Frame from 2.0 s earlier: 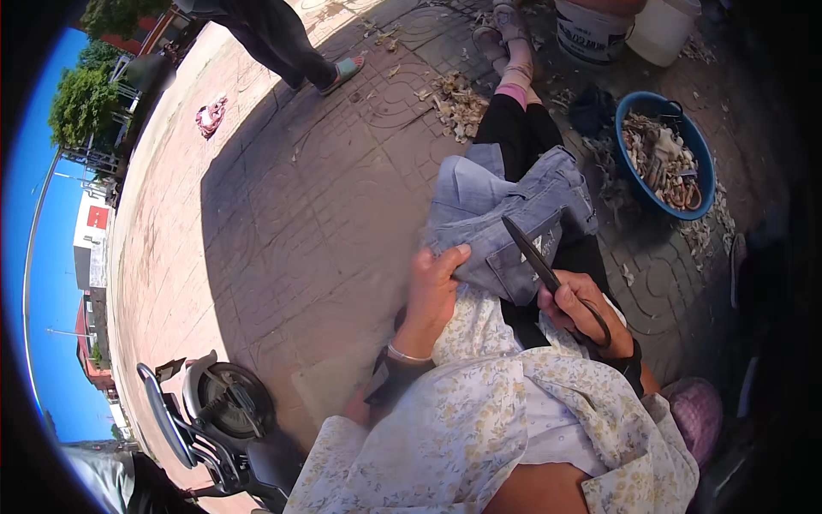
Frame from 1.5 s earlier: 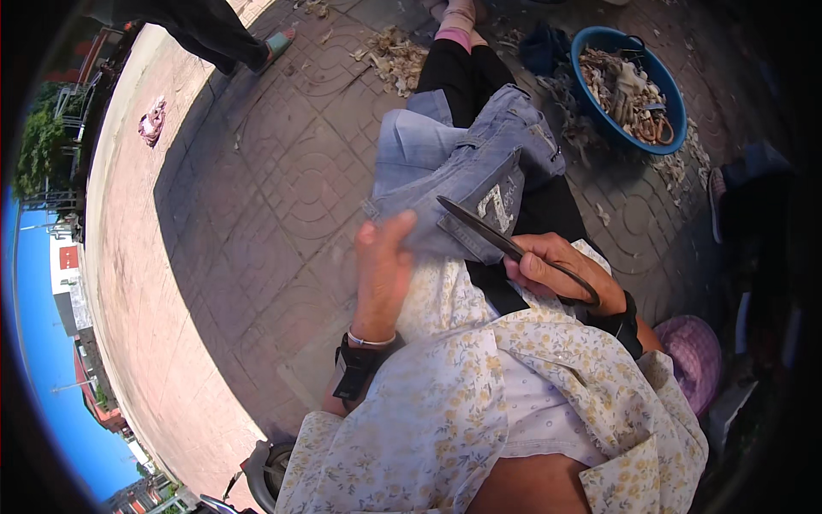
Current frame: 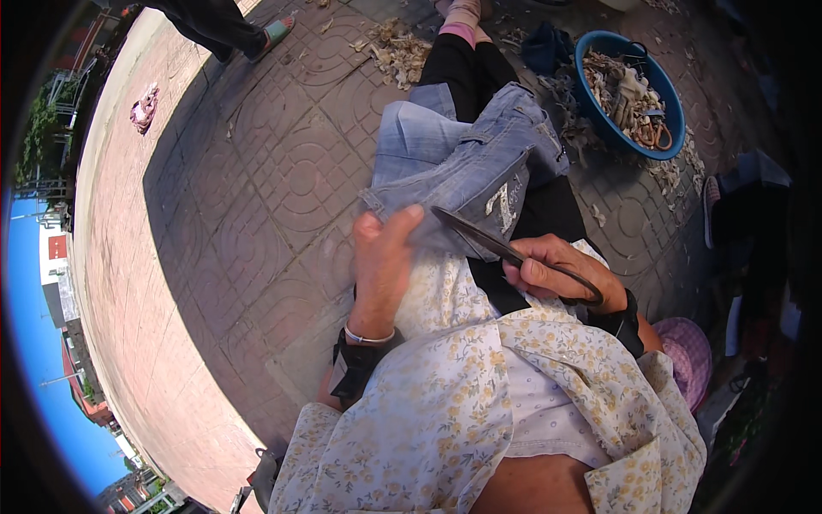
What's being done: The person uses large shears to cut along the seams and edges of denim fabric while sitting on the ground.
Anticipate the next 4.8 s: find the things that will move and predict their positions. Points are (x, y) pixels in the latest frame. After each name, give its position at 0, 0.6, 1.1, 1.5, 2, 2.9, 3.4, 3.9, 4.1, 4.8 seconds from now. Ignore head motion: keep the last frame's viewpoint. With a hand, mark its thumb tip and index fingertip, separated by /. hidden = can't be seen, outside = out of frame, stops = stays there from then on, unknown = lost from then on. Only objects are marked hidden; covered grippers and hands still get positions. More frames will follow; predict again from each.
large black shears: (511, 254) (511, 253) (535, 213) (515, 250) (510, 252) (518, 244) (513, 253) (512, 255) (507, 246) (512, 257)
left hand: (420, 206)/(411, 206) (422, 208)/(413, 214) (425, 216)/(417, 212) (425, 208)/(411, 206) (423, 210)/(415, 213) (429, 214)/(420, 205) (426, 211)/(419, 208) (424, 217)/(422, 211) (442, 225)/(437, 211) (419, 209)/(405, 215)
right hand: (524, 266)/(531, 289) (527, 263)/(529, 288) (563, 223)/(535, 254) (533, 258)/(528, 285) (527, 259)/(526, 287) (534, 254)/(535, 281) (526, 261)/(529, 289) (527, 263)/(531, 289) (517, 260)/(522, 281) (526, 267)/(529, 292)

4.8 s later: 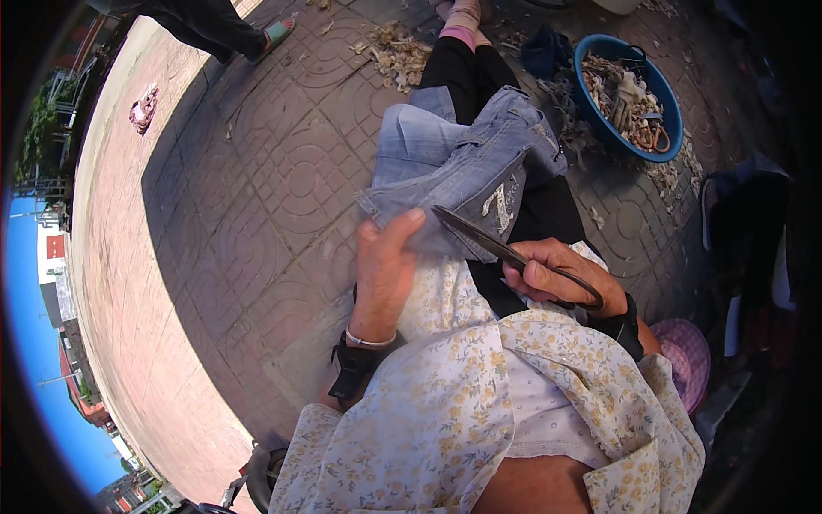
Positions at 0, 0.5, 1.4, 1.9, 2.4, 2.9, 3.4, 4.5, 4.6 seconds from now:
large black shears: (512, 257) (512, 259) (514, 256) (513, 257) (511, 255) (522, 241) (514, 253) stops
left hand: (420, 209)/(406, 215) (421, 211)/(411, 213) (422, 212)/(406, 212) (422, 214)/(408, 215) (426, 218)/(414, 212) (429, 228)/(423, 210) (425, 216)/(411, 212) stops

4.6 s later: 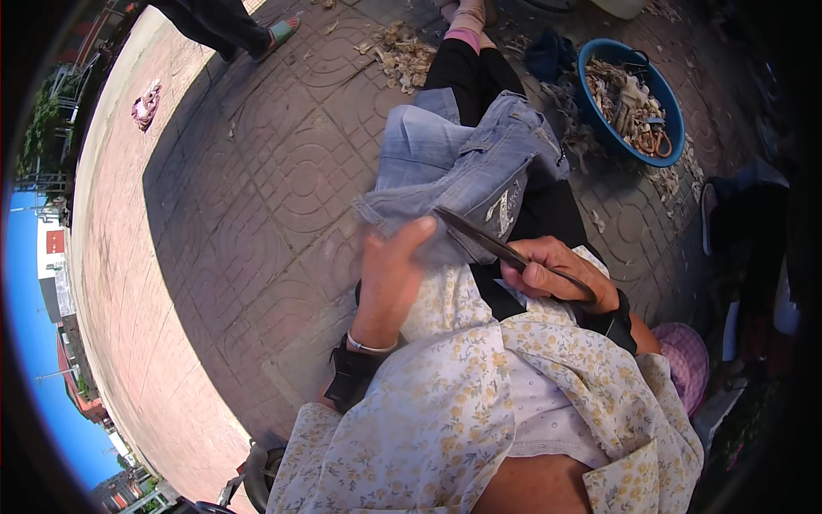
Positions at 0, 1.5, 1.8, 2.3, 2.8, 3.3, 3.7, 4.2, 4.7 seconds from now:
large black shears: (511, 256) (517, 262) (517, 262) (514, 259) (525, 243) (513, 258) (513, 258) (511, 257) (527, 241)
left hand: (430, 219)/(419, 207) (424, 219)/(416, 199) (422, 219)/(414, 200) (426, 218)/(419, 194) (421, 220)/(413, 198) (419, 220)/(411, 198) (420, 222)/(411, 204) (422, 223)/(411, 204) (414, 216)/(404, 193)
right hand: (528, 270)/(530, 289) (533, 274)/(532, 295) (533, 271)/(533, 296) (525, 273)/(530, 292) (543, 262)/(531, 282) (529, 273)/(530, 292) (529, 270)/(532, 293) (521, 270)/(529, 292) (546, 252)/(532, 277)

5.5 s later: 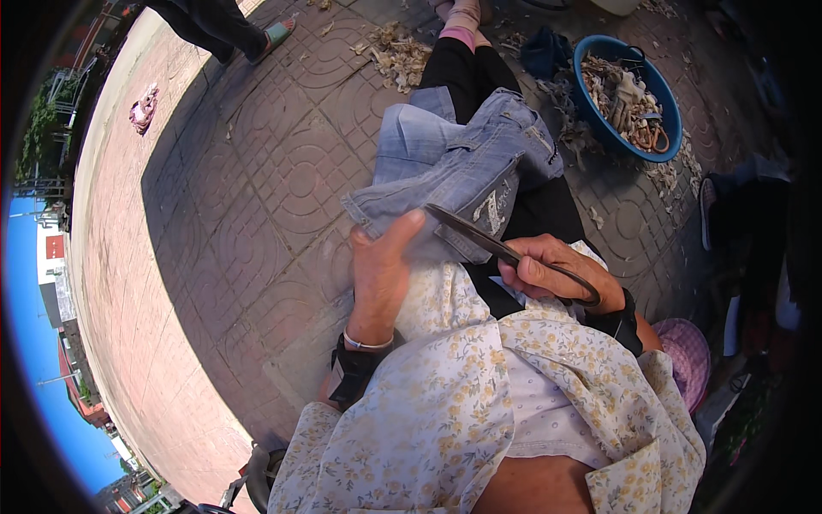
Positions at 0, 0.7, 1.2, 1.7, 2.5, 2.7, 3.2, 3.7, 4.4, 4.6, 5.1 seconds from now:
left hand: (415, 217)/(404, 196) (432, 228)/(419, 203) (421, 220)/(409, 194) (417, 221)/(403, 193) (420, 220)/(407, 191) (424, 225)/(413, 198) (419, 219)/(409, 194) (415, 219)/(407, 194) (413, 222)/(405, 197) (415, 220)/(406, 197) (428, 222)/(420, 197)

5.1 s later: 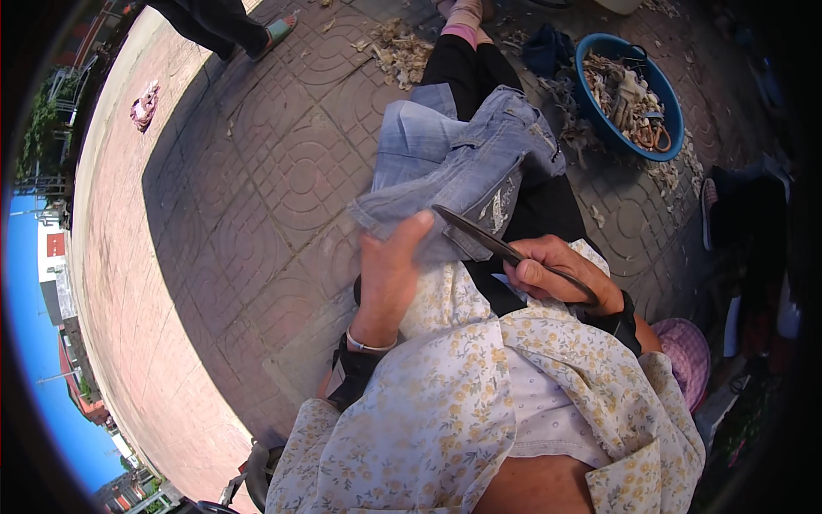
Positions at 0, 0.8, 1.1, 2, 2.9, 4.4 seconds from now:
large black shears: (511, 254) (520, 259) (520, 257) (513, 254) (502, 243) (517, 233)
light blue denim fabric: (471, 179) (471, 180) (472, 179) (472, 177) (462, 165) (472, 178)
right hand: (524, 266)/(528, 288) (539, 276)/(535, 292) (539, 273)/(537, 291) (528, 270)/(531, 289) (507, 252)/(516, 276) (524, 244)/(527, 268)

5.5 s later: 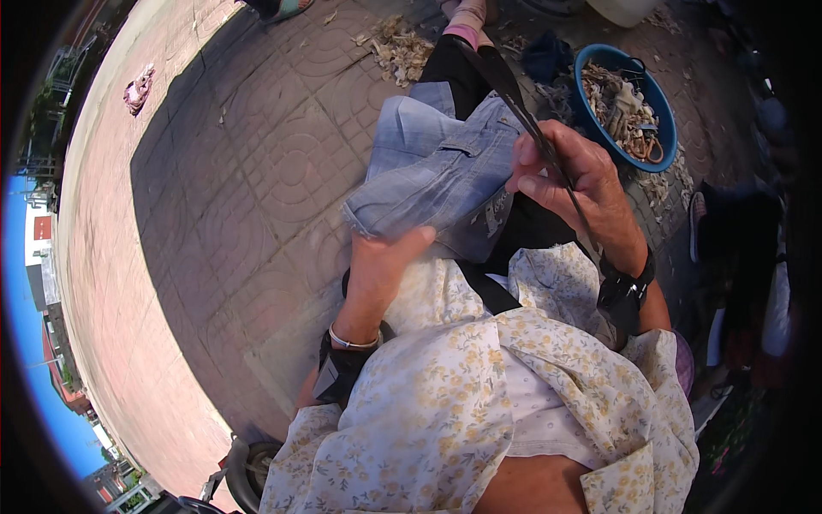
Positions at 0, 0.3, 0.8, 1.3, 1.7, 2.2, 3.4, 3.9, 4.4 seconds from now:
large black shears: (542, 144) (468, 145) (474, 130) (568, 125) (573, 118) (571, 124) (514, 153) (541, 138) (574, 131)
light blue denim fabric: (450, 182) (431, 205) (425, 205) (477, 179) (488, 174) (488, 177) (456, 189) (458, 189) (450, 179)
left hand: (425, 232)/(414, 190) (412, 256)/(411, 221) (384, 248)/(407, 182) (420, 203)/(401, 154) outside (373, 343)/(409, 337) (428, 169)/(433, 120) (447, 203)/(425, 154) (402, 200)/(403, 184)
right hand: (517, 190)/(525, 170) (474, 180)/(451, 157) (488, 217)/(458, 161) (551, 154)/(557, 140) (560, 156)/(568, 148) (558, 166)/(563, 154) (495, 192)/(501, 153) (516, 184)/(529, 154) (546, 175)/(553, 144)

